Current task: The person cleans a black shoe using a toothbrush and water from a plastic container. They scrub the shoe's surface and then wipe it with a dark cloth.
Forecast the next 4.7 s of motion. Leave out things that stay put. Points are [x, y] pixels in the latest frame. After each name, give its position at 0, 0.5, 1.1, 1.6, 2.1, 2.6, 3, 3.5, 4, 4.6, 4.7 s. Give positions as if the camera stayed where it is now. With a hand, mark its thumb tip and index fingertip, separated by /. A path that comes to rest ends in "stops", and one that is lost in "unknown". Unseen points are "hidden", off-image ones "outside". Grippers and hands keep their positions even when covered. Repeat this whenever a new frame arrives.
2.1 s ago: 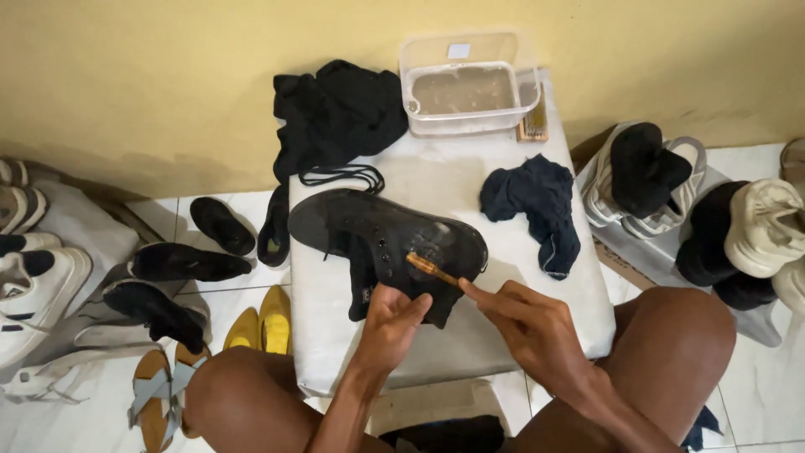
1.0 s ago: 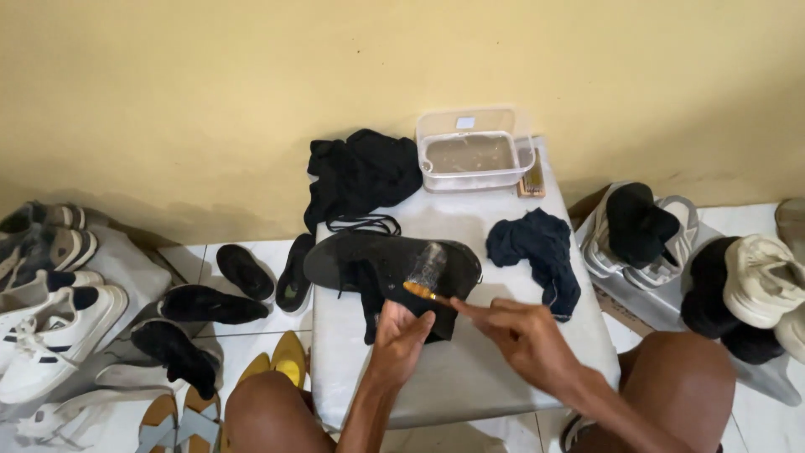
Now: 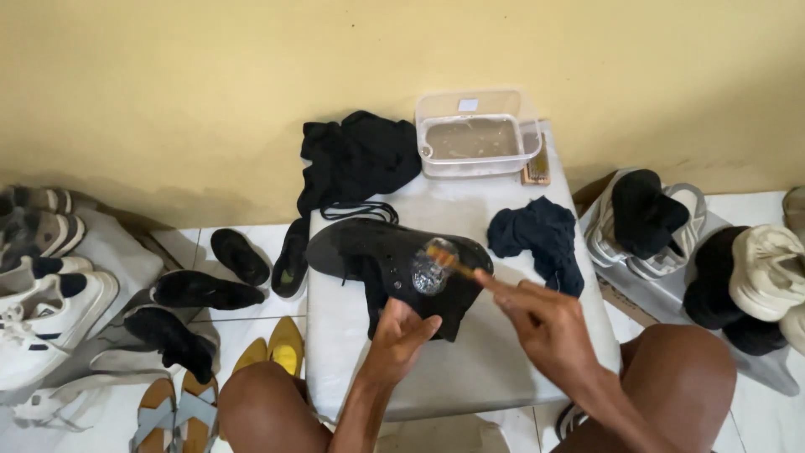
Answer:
orange toothbrush: [463, 269] [440, 312] [441, 305] [473, 277] [457, 296] [457, 300] [470, 297] [461, 304] [474, 290] [457, 282] [431, 311]
left hand: [440, 318]/[427, 272] [437, 316]/[423, 264] [431, 319]/[406, 257] [435, 319]/[412, 264] [435, 319]/[411, 265] [434, 322]/[409, 271] [432, 323]/[416, 290] [436, 321]/[404, 326] [435, 320]/[410, 256] [441, 328]/[427, 311] [444, 327]/[436, 308]
right hand: [497, 303]/[484, 274] [483, 340]/[456, 307] [485, 337]/[462, 303] [509, 314]/[495, 280] [502, 322]/[483, 311] [502, 327]/[480, 301] [520, 324]/[495, 298] [511, 330]/[482, 300] [516, 321]/[501, 296] [508, 316]/[479, 287] [485, 339]/[454, 308]

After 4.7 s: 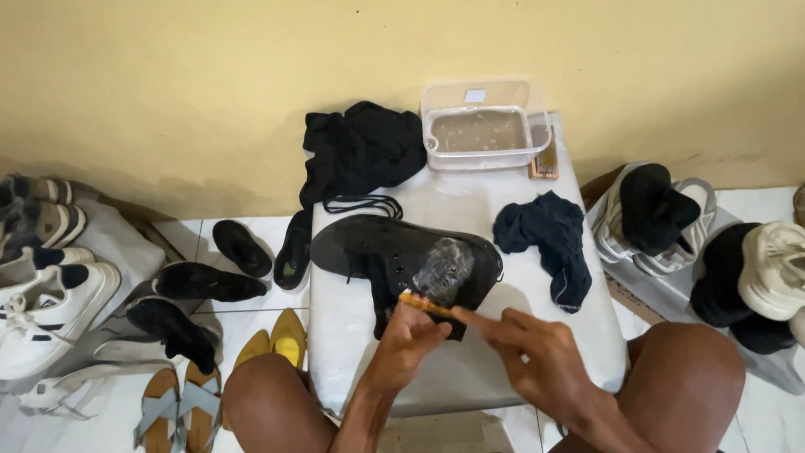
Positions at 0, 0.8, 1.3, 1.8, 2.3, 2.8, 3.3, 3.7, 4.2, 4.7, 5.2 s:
black high-top sneaker: [407, 262] [410, 262] [411, 264] [414, 267] [418, 264] [428, 263] [429, 268] [429, 269] [432, 269] [473, 261] [482, 268]
orange toothbrush: [436, 308] [454, 298] [487, 270] [452, 312] [506, 257] [495, 280] [491, 295] [511, 273] [496, 240] [564, 228] [543, 237]
left hand: [449, 324]/[441, 304] [451, 325]/[443, 298] [446, 323]/[433, 271] [451, 323]/[452, 283] [446, 328]/[431, 316] [444, 312]/[442, 271] [412, 277]/[444, 264] [422, 271]/[448, 264] [408, 266]/[389, 263] [455, 307]/[437, 246] [457, 293]/[466, 270]
right hand: [491, 337]/[461, 305] [501, 333]/[477, 295] [529, 309]/[509, 296] [493, 338]/[469, 311] [542, 297]/[528, 271] [530, 314]/[515, 285] [522, 327]/[504, 295] [529, 300]/[518, 301] [493, 265]/[484, 265] [521, 269]/[547, 272] [515, 284]/[533, 271]

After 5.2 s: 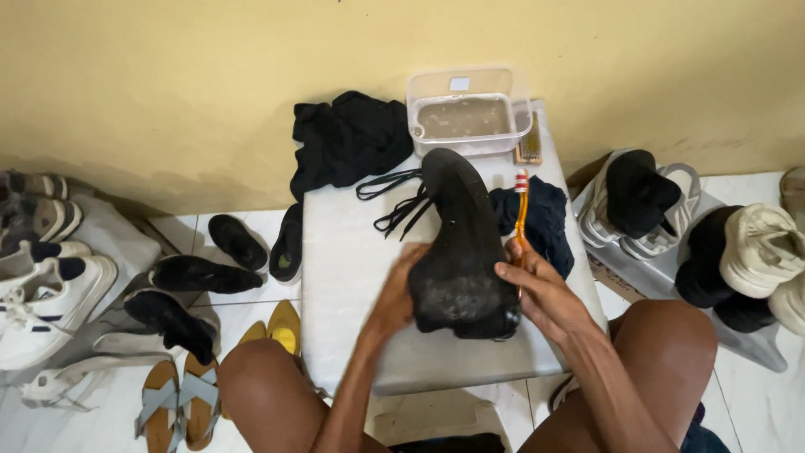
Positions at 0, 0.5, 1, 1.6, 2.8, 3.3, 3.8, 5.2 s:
black high-top sneaker: [464, 250] [469, 247] [465, 242] [459, 242] [395, 266] [397, 269] [396, 267] [384, 262]
orange toothbrush: [522, 219] [530, 219] [530, 217] [522, 216] [393, 181] [493, 111] [500, 120] [523, 135]
black shoelace: [396, 201] [404, 199] [350, 201] stops
left hand: [440, 274]/[448, 253] [402, 233]/[391, 188] [328, 221]/[329, 214] [427, 265]/[424, 262] [411, 255]/[431, 251] [416, 273]/[428, 259] [415, 272]/[427, 256] [412, 282]/[417, 257]
right hand: [496, 264]/[514, 252] [496, 262]/[520, 254] [491, 263]/[519, 254] [484, 259]/[513, 251] [416, 253]/[418, 214] [508, 129]/[508, 110] [517, 123]/[505, 114] [541, 165]/[538, 146]

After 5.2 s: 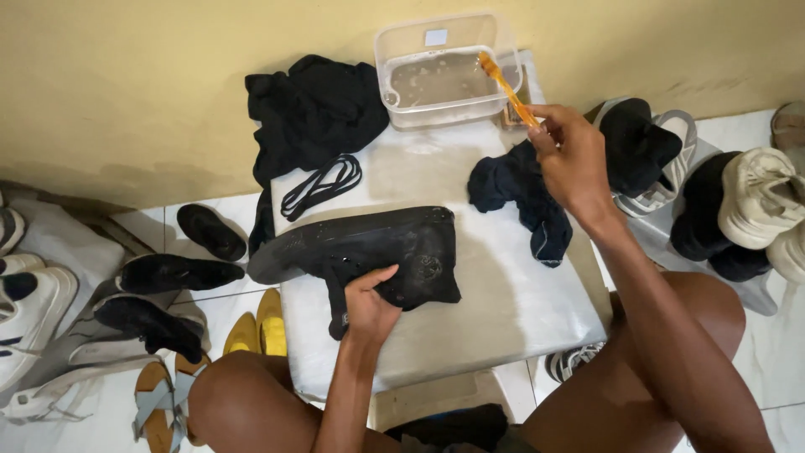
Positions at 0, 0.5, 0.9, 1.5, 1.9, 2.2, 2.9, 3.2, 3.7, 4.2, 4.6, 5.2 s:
orange toothbrush: [511, 94] [499, 120] [489, 228] [474, 238] [461, 253] [470, 244] [467, 248] [474, 243] [468, 252] [480, 219] [464, 266] [461, 266]
left hand: [398, 271]/[401, 242] [402, 281]/[405, 244] [387, 261]/[403, 240] [370, 247]/[393, 235] [369, 244]/[396, 233] [364, 242]/[391, 231] [362, 241]/[390, 227] [362, 242]/[391, 231] [359, 240]/[392, 228] [357, 239]/[391, 230] stops
right hand: [533, 129]/[528, 107] [529, 153]/[510, 139] [522, 242]/[506, 235] [500, 259]/[491, 260] [491, 261]/[478, 258] [497, 257]/[485, 255] [494, 256]/[482, 253] [500, 253]/[488, 251] [492, 265]/[483, 266] [506, 239]/[494, 241] [489, 275]/[477, 273] [484, 272]/[470, 262]

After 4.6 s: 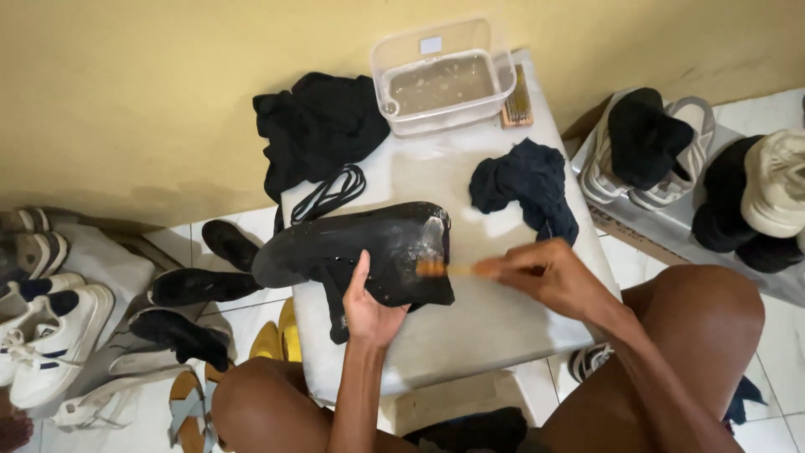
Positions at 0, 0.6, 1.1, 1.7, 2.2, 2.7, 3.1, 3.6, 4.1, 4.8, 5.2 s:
orange toothbrush: [460, 269] [457, 269] [463, 247] [459, 268] [466, 228] [467, 219] [446, 253] [459, 241] [464, 235] [457, 255] [480, 235]
right hand: [486, 277]/[473, 275] [480, 274]/[465, 265] [486, 257]/[471, 256] [483, 274]/[470, 265] [489, 246]/[475, 231] [489, 241]/[477, 237] [478, 264]/[461, 261] [484, 258]/[473, 260] [488, 248]/[471, 242] [479, 266]/[466, 262] [504, 249]/[494, 243]

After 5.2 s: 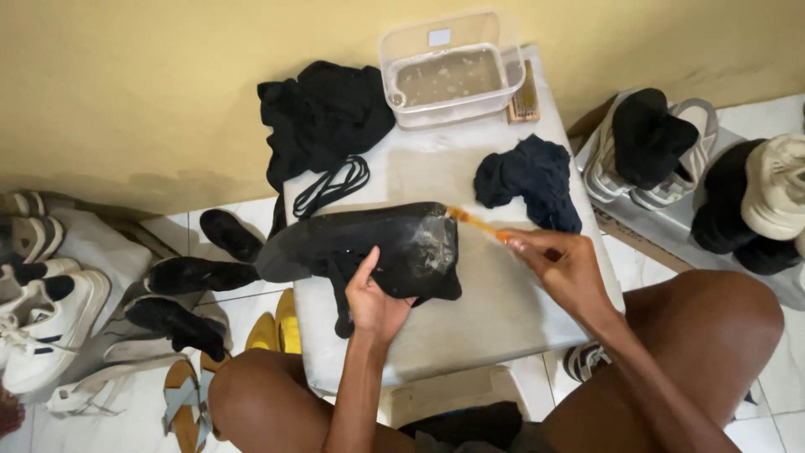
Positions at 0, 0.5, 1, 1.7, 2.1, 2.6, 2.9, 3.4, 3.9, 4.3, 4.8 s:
black high-top sneaker: [367, 245] [361, 244] [355, 245] [357, 244] [353, 236] [352, 230] [353, 232] [357, 228] stops
orange toothbrush: [485, 228] [483, 233] [475, 234] [460, 265] [460, 242] [450, 271] [458, 267] [456, 254] [461, 237] [460, 264] [465, 240]
left hand: [374, 245]/[400, 239] [368, 244]/[398, 238] [361, 240]/[389, 231] [359, 243]/[393, 235] [356, 233]/[399, 225] [358, 230]/[392, 223] [362, 234]/[393, 223] [380, 235]/[407, 227] [374, 230]/[407, 227] stops
right hand: [510, 243]/[499, 237] [501, 247]/[489, 237] [484, 276]/[470, 269] [481, 272]/[467, 269] [484, 251]/[468, 245] [476, 269]/[460, 270] [483, 268]/[467, 267] [480, 259]/[467, 259] [496, 243]/[476, 234] [489, 266]/[470, 266] [496, 249]/[477, 244]

